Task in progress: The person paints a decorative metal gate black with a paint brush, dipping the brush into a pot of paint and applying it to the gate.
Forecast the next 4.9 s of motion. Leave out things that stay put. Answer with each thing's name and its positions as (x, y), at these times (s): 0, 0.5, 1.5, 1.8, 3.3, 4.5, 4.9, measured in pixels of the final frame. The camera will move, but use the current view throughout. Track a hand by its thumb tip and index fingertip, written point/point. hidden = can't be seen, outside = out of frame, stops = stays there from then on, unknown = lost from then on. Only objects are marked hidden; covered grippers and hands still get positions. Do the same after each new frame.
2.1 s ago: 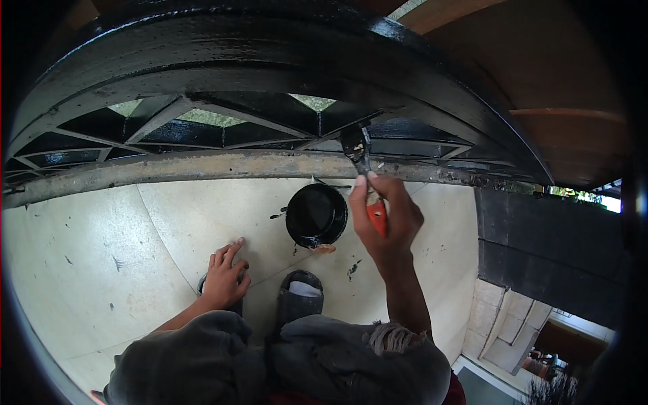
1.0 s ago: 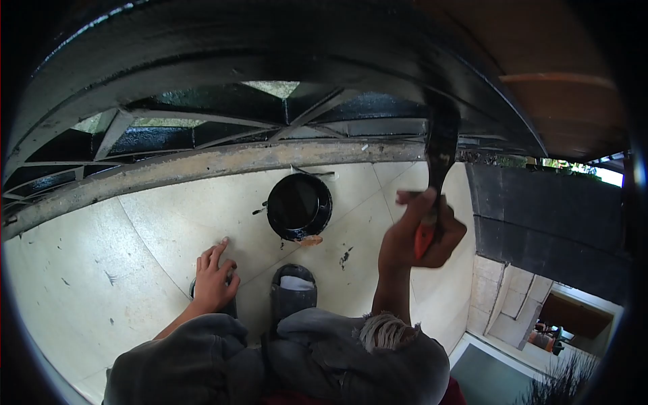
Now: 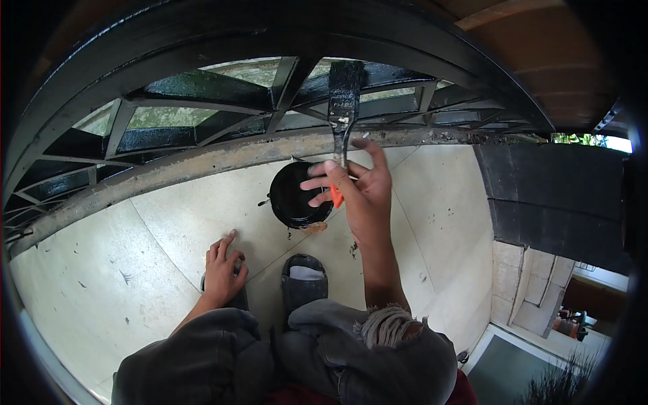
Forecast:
paint brush with orange handle: (341, 135) (352, 108) (329, 110) (338, 112) (401, 134) (338, 103) (342, 99)
right hand: (334, 160)/(332, 152) (320, 115)/(318, 119) (312, 101)/(307, 102) (320, 107)/(317, 106) (412, 163)/(422, 133) (342, 106)/(343, 97) (341, 106)/(345, 95)

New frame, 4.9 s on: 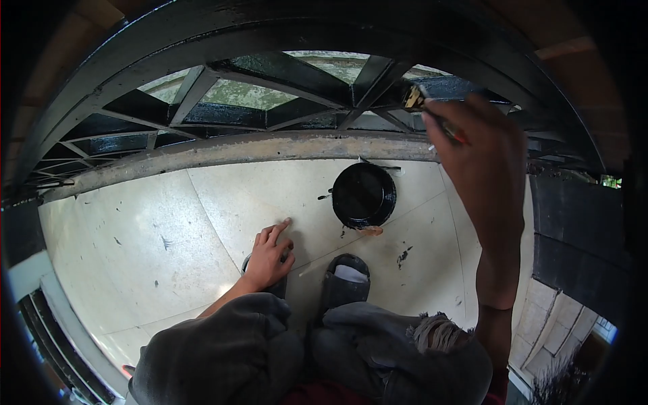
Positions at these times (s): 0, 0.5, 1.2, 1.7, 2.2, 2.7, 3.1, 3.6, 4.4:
paint brush with orange handle: (427, 108) (431, 125) (444, 178) (429, 145) (409, 173) (435, 175) (438, 172) (402, 213) (392, 208)
right hand: (426, 115)/(431, 105) (439, 146)/(443, 134) (444, 195)/(452, 188) (446, 169)/(428, 175) (416, 177)/(404, 188) (440, 185)/(430, 193) (441, 186)/(443, 181) (401, 222)/(407, 208) (387, 218)/(397, 206)

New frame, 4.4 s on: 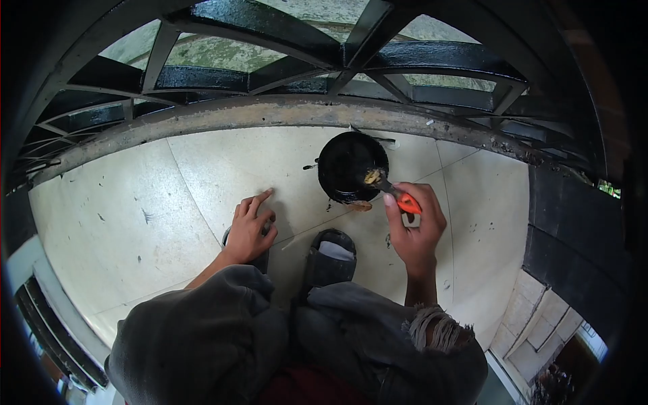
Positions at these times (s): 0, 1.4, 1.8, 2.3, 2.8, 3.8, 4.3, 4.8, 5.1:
paint brush with orange handle: (383, 184) (454, 110) (464, 113) (462, 108) (468, 105) (473, 105) (486, 123) (469, 107) (463, 103)
right hand: (377, 195)/(389, 183) (482, 130)/(472, 118) (484, 127)/(480, 118) (477, 118)/(471, 112) (480, 109)/(471, 108) (480, 108)/(476, 104) (490, 122)/(491, 122) (466, 106)/(471, 102) (465, 101)/(472, 99)

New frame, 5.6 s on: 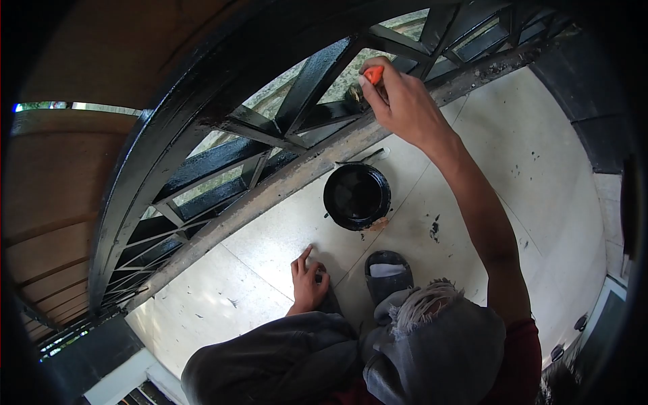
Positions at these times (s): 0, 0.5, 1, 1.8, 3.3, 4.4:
paint brush with orange handle: (362, 87) (383, 97) (393, 98) (368, 102) (391, 131) (381, 100)
right hand: (361, 84)/(369, 73) (395, 95)/(399, 87) (405, 95)/(406, 93) (393, 88)/(393, 83) (398, 143)/(406, 130) (385, 101)/(391, 89)

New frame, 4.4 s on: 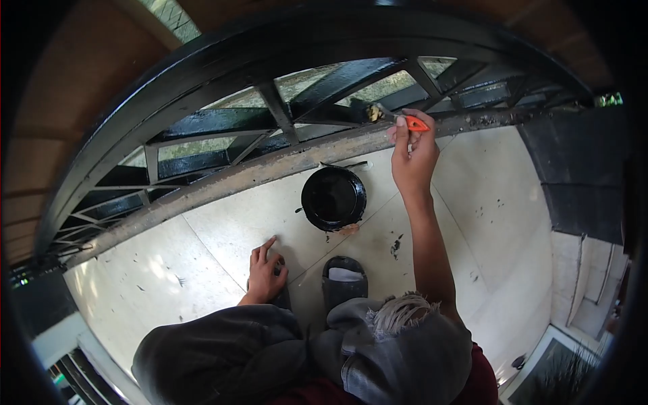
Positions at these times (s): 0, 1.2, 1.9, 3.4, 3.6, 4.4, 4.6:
paint brush with orange handle: (392, 117) (359, 132) (377, 117) (377, 120) (382, 110) (353, 124) (387, 102)
right hand: (395, 120)/(403, 111) (353, 138)/(353, 129) (373, 131)/(368, 114) (376, 142)/(367, 127) (379, 136)/(370, 118) (359, 131)/(364, 119) (383, 113)/(389, 102)

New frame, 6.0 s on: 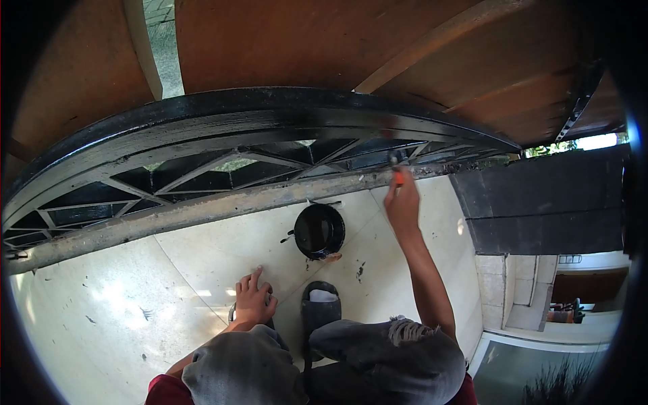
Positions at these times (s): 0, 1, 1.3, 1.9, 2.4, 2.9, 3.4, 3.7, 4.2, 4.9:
paint brush with orange handle: (396, 166) (372, 175) (404, 170) (366, 172) (392, 193) (392, 217) (404, 247) (399, 234) (380, 229) (401, 235)
black paint pot: (319, 231) (319, 231) (319, 231) (319, 231) (319, 231) (319, 231) (326, 230) (340, 231) (354, 229) (361, 227)
left hand: (271, 299)/(269, 293) (270, 297)/(268, 290) (270, 297)/(267, 290) (272, 295)/(270, 287) (271, 289)/(268, 281) (292, 249)/(289, 241) (311, 238)/(303, 225) (324, 234)/(317, 223) (338, 239)/(333, 229) (344, 238)/(340, 227)
right hand: (388, 178)/(393, 169) (378, 184)/(381, 174) (395, 184)/(400, 174) (372, 188)/(376, 174) (390, 200)/(396, 195) (383, 218)/(394, 210) (399, 253)/(409, 240) (395, 244)/(404, 232) (378, 236)/(382, 226) (401, 236)/(403, 229)

